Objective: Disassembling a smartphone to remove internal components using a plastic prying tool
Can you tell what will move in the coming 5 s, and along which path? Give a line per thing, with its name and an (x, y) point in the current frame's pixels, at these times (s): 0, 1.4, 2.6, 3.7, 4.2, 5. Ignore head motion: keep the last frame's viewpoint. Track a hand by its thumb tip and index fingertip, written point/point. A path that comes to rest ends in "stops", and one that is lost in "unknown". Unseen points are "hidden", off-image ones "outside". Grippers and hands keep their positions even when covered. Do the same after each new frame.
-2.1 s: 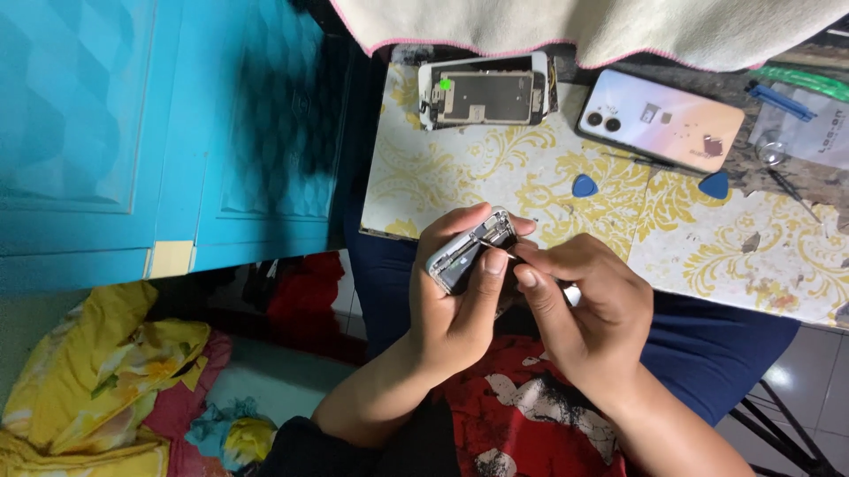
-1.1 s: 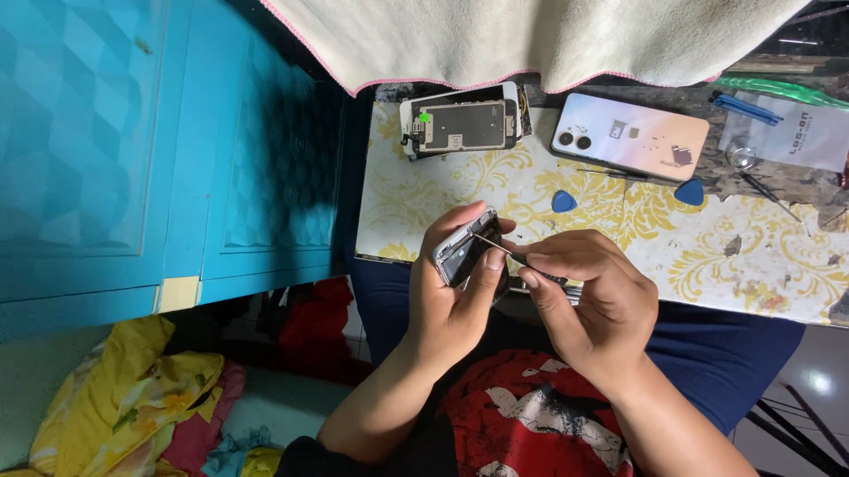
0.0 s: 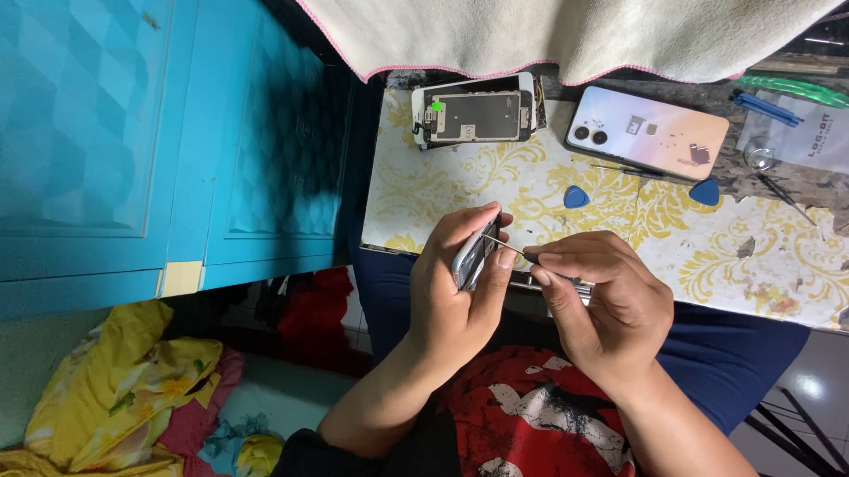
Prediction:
opened silver smartphone body: (475, 253) (492, 263) (511, 275) (496, 273) stops
black precision screwdriver: (537, 261) hidden hidden (566, 252) (572, 258) (573, 260)
left hand: (512, 254)/(495, 211) (508, 287)/(511, 217) (511, 304)/(539, 231) (525, 271)/(524, 233) (527, 269)/(524, 245) (526, 269)/(525, 248)
right hand: (533, 277)/(550, 271) (509, 269)/(509, 254) (529, 276)/(531, 270) (554, 260)/(567, 248) (563, 263)/(579, 253) (566, 266)/(582, 256)

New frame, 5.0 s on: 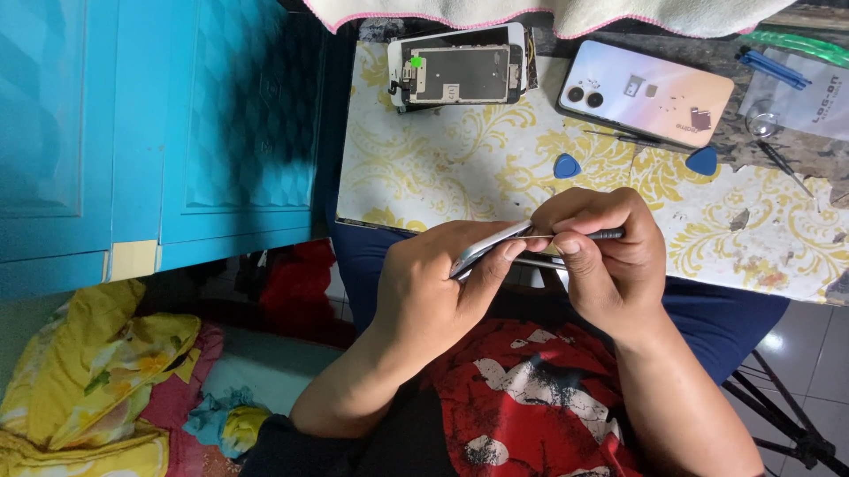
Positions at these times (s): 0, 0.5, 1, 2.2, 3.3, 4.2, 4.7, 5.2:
black precision screwdriver: (568, 236) (561, 229) (550, 231) (562, 241) (545, 213) (586, 263) (578, 253) (550, 219)
left hand: (516, 248)/(515, 224) (512, 249)/(512, 227) (508, 248)/(507, 229) (513, 253)/(507, 234) (511, 236)/(502, 231) (533, 267)/(529, 254) (532, 260)/(523, 245) (521, 225)/(505, 233)
right hand: (559, 242)/(577, 231) (549, 232)/(568, 228) (534, 237)/(557, 229) (549, 242)/(571, 236) (533, 221)/(551, 215) (572, 265)/(600, 257) (565, 253)/(590, 247) (539, 212)/(548, 224)

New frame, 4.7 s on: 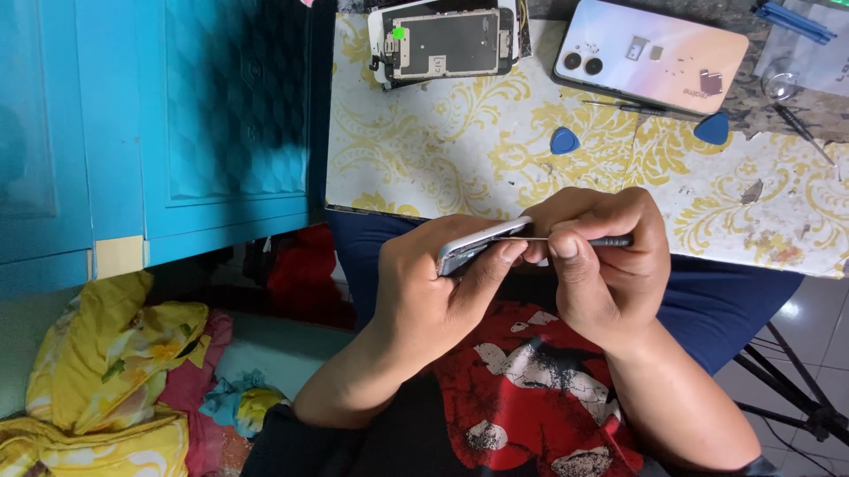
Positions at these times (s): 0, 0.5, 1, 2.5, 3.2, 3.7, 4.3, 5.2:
opened silver smartphone body: (479, 245) (468, 219) (472, 220) (487, 230) (497, 223) (467, 225) (472, 187) (478, 191)
black precision screwdriver: (570, 240) (541, 203) (545, 206) (560, 211) (556, 199) (604, 157) (616, 143) (635, 120)
blue plastic prying pick: (564, 140) (564, 140) (564, 140) (564, 140) (564, 140) (564, 140) (548, 149) (498, 144)
left hand: (519, 249)/(510, 233) (508, 212)/(493, 220) (512, 213)/(497, 228) (521, 227)/(499, 227) (526, 220)/(507, 222) (503, 188)/(498, 212) (471, 152)/(493, 138) (472, 168)/(475, 110)
right hand: (557, 240)/(584, 233) (530, 196)/(539, 209) (532, 199)/(539, 210) (541, 210)/(553, 217) (545, 196)/(552, 204) (606, 165)/(597, 160) (541, 162)/(563, 138) (522, 150)/(545, 114)

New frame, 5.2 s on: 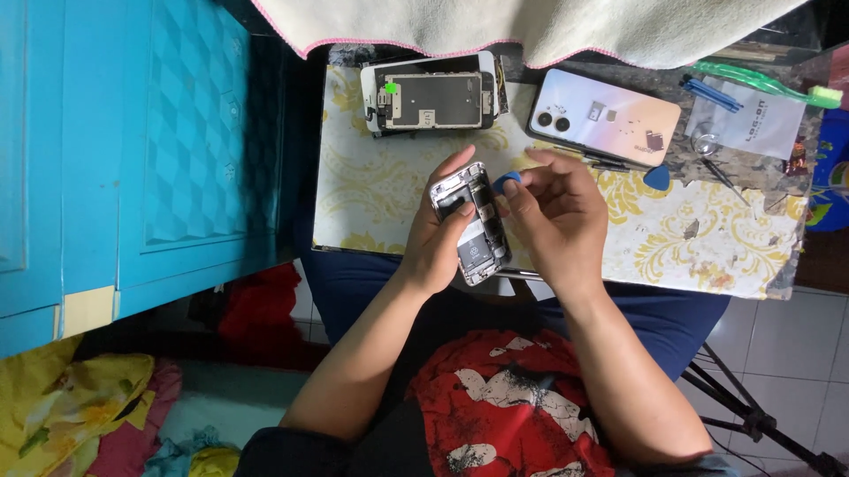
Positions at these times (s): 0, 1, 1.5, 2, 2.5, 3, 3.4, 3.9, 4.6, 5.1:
blue plastic prying pick: (507, 183) (489, 197) (491, 197) (494, 200) (500, 198) (514, 182) (507, 182) (505, 177) (510, 181) (513, 214)
left hand: (466, 203)/(467, 152) (474, 207)/(468, 167) (475, 205)/(469, 164) (477, 210)/(472, 168) (485, 210)/(473, 167) (481, 209)/(468, 159) (472, 215)/(459, 154) (470, 214)/(466, 154) (470, 214)/(466, 154) (458, 212)/(440, 152)
right hand: (510, 187)/(530, 157) (498, 191)/(506, 192) (499, 191)/(508, 192) (497, 194)/(510, 194) (503, 197)/(509, 192) (510, 189)/(511, 177) (502, 187)/(506, 174) (505, 182)/(506, 171) (508, 184)/(513, 176) (512, 219)/(516, 214)

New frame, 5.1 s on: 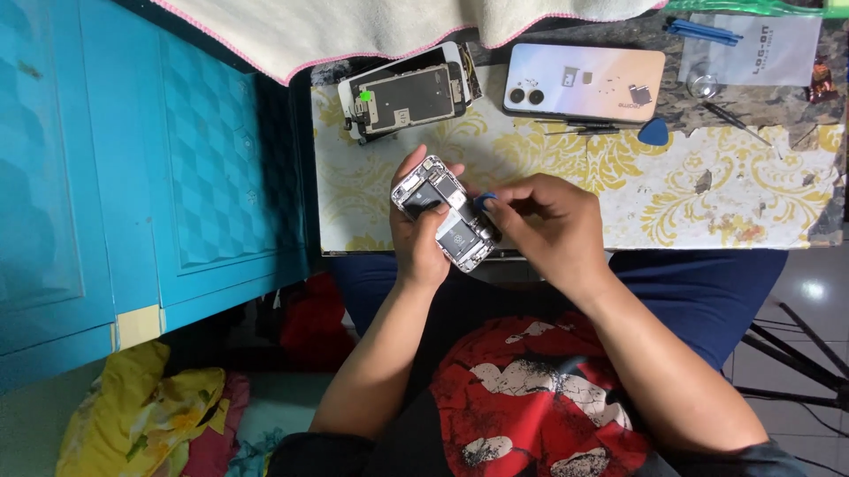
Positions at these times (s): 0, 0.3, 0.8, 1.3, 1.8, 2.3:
blue plastic prying pick: (484, 200) (476, 198) (480, 192) (481, 187) (482, 183) (516, 197)
left hand: (444, 206)/(419, 150) (444, 206)/(415, 152) (448, 202)/(423, 149) (449, 196)/(423, 146) (445, 192)/(423, 144) (443, 197)/(381, 149)
right hand: (496, 205)/(499, 200) (482, 198)/(489, 193) (490, 195)/(493, 189) (483, 193)/(483, 188) (495, 185)/(495, 178) (526, 209)/(528, 199)

